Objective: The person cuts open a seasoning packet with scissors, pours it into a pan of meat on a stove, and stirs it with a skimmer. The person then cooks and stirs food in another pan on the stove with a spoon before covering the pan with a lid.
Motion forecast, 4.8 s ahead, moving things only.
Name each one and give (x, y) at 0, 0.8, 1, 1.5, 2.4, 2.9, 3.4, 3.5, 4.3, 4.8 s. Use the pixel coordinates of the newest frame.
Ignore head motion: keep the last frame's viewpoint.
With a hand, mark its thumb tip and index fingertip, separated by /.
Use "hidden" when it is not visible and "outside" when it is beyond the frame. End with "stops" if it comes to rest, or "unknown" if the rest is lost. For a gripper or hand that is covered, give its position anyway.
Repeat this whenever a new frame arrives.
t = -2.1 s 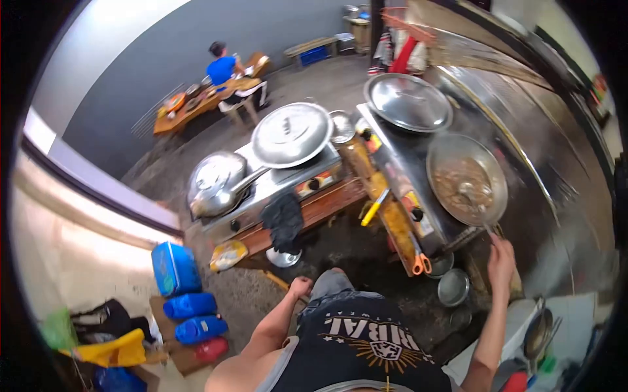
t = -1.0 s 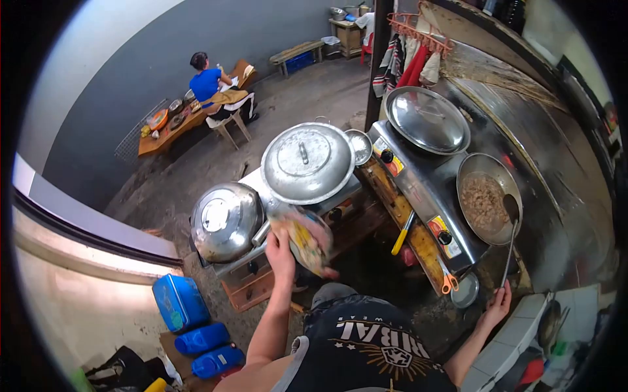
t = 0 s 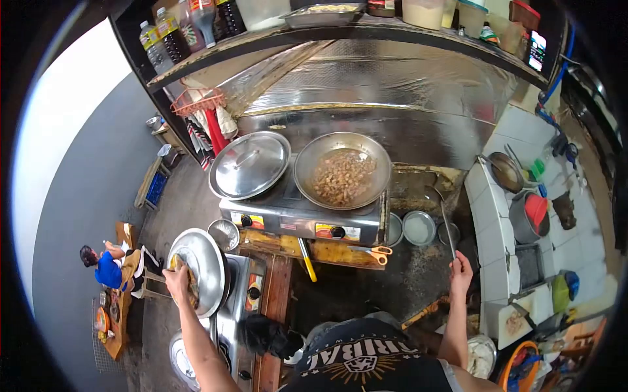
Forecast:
long metal cooking spoon: (444, 221) (459, 232) (465, 238) (458, 214) (239, 248) (206, 268) (200, 277) (215, 292) (202, 308) (203, 263)
yellow patterned pot holder: (184, 274) (329, 161) (335, 158) (339, 148) (260, 369) stops
dull aluminum lid: (197, 271) (336, 174) (341, 172) (344, 171) (338, 171) stops
long-handled wok with yellow curry: (218, 279) (218, 279) (218, 279) (218, 279) (218, 279) (193, 289) stops
left hand: (183, 267)/(171, 271) (346, 158)/(328, 147) (353, 157)/(336, 145) (338, 154)/(328, 147) (269, 359)/(257, 363) (211, 351)/(208, 352) (210, 351)/(207, 350) (211, 351)/(207, 349) (214, 351)/(208, 349) (215, 348)/(210, 347)
right hand: (456, 259)/(456, 252) (469, 263)/(467, 259) (474, 269)/(473, 264) (472, 244)/(468, 240) (278, 255)/(273, 250) (219, 263)/(217, 262) (222, 271)/(214, 269) (233, 287)/(225, 286) (224, 296)/(212, 300) (217, 257)/(216, 256)

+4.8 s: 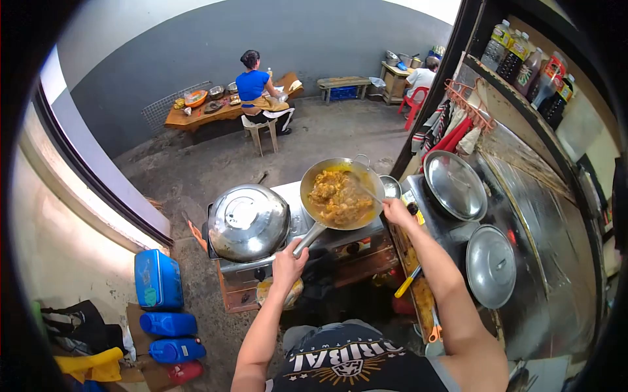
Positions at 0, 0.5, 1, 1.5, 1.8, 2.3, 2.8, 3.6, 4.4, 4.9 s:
long metal cooking spoon: (367, 191) (384, 198) (381, 212) (366, 219) (380, 197) (364, 204) (357, 232) (368, 206) (377, 208) (363, 226)
right hand: (382, 203)/(380, 201) (411, 214)/(406, 206) (402, 232)/(398, 226) (398, 233)/(389, 227) (393, 206)/(391, 202) (387, 223)/(383, 215) (380, 254)/(375, 245) (400, 221)/(393, 213) (401, 222)/(397, 214) (383, 247)/(380, 240)

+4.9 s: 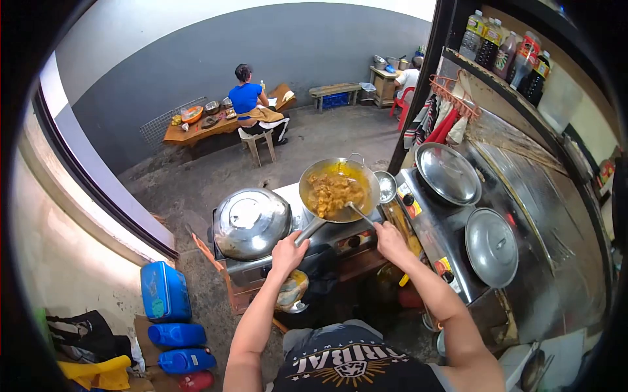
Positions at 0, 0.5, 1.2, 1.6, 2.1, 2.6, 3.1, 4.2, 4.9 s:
long metal cooking spoon: (360, 214) (338, 213) (362, 197) (370, 179) (372, 192) (369, 211) (349, 210) (379, 189) (329, 201)
right hand: (382, 232)/(378, 226) (365, 226)/(354, 219) (378, 200)/(377, 200) (384, 192)/(383, 189) (396, 209)/(392, 200) (385, 231)/(382, 223) (375, 224)/(366, 218) (407, 204)/(402, 197) (357, 216)/(347, 209)

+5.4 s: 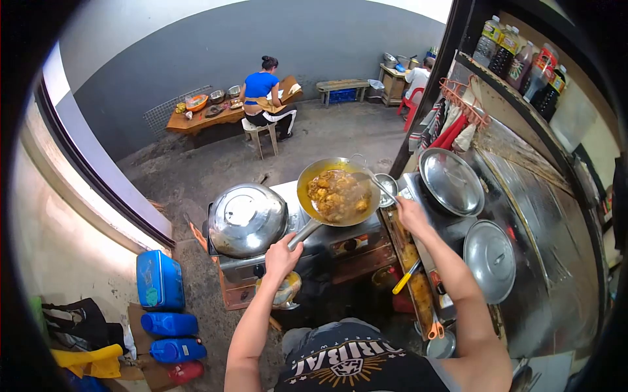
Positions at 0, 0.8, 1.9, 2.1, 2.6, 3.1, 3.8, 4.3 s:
long metal cooking spoon: (383, 188) (378, 200) (382, 193) (372, 193) (373, 175) (339, 209) (366, 205) (356, 202)
right hand: (397, 206)/(396, 201) (405, 220)/(400, 211) (402, 208)/(398, 201) (378, 201)/(378, 197) (386, 186)/(384, 183) (367, 224)/(357, 219) (392, 221)/(389, 219) (371, 207)/(369, 211)

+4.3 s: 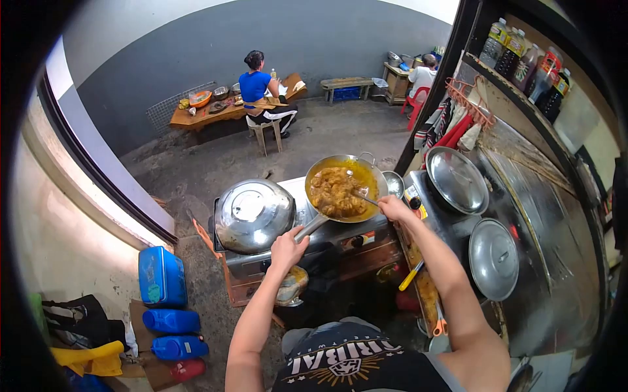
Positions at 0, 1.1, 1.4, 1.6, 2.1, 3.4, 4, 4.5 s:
long metal cooking spoon: (365, 198) (388, 205) (369, 209) (359, 194) (394, 187) (370, 212) (372, 200) (371, 189)
right hand: (380, 204)/(377, 207) (415, 220)/(409, 213) (387, 227)/(385, 220) (382, 214)/(377, 206) (413, 200)/(408, 193) (391, 231)/(388, 229) (401, 215)/(395, 209) (389, 198)/(387, 196)

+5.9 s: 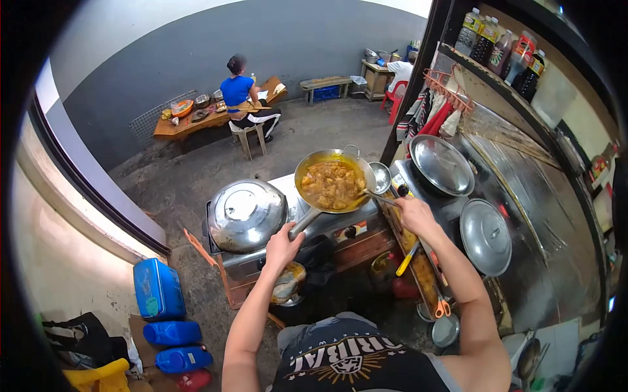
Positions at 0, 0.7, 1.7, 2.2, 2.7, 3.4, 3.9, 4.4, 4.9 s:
long metal cooking spoon: (381, 198) (368, 174) (380, 168) (367, 171) (372, 174) (376, 176) (358, 171) (346, 168) (366, 173)
left hand: (304, 234)/(291, 222) outside/(267, 367) (411, 338)/(400, 320) outside/(322, 352) outside/(240, 381) (279, 308)/(279, 311) (282, 348)/(282, 354) (269, 324)/(269, 327) (277, 333)/(278, 339)
right hand: (400, 208)/(398, 205) (404, 200)/(397, 196) (406, 165)/(400, 168) (385, 173)/(383, 173) (403, 179)/(398, 178) (389, 186)/(389, 184) (378, 187)/(377, 181) (368, 191)/(366, 182) (387, 182)/(383, 182)

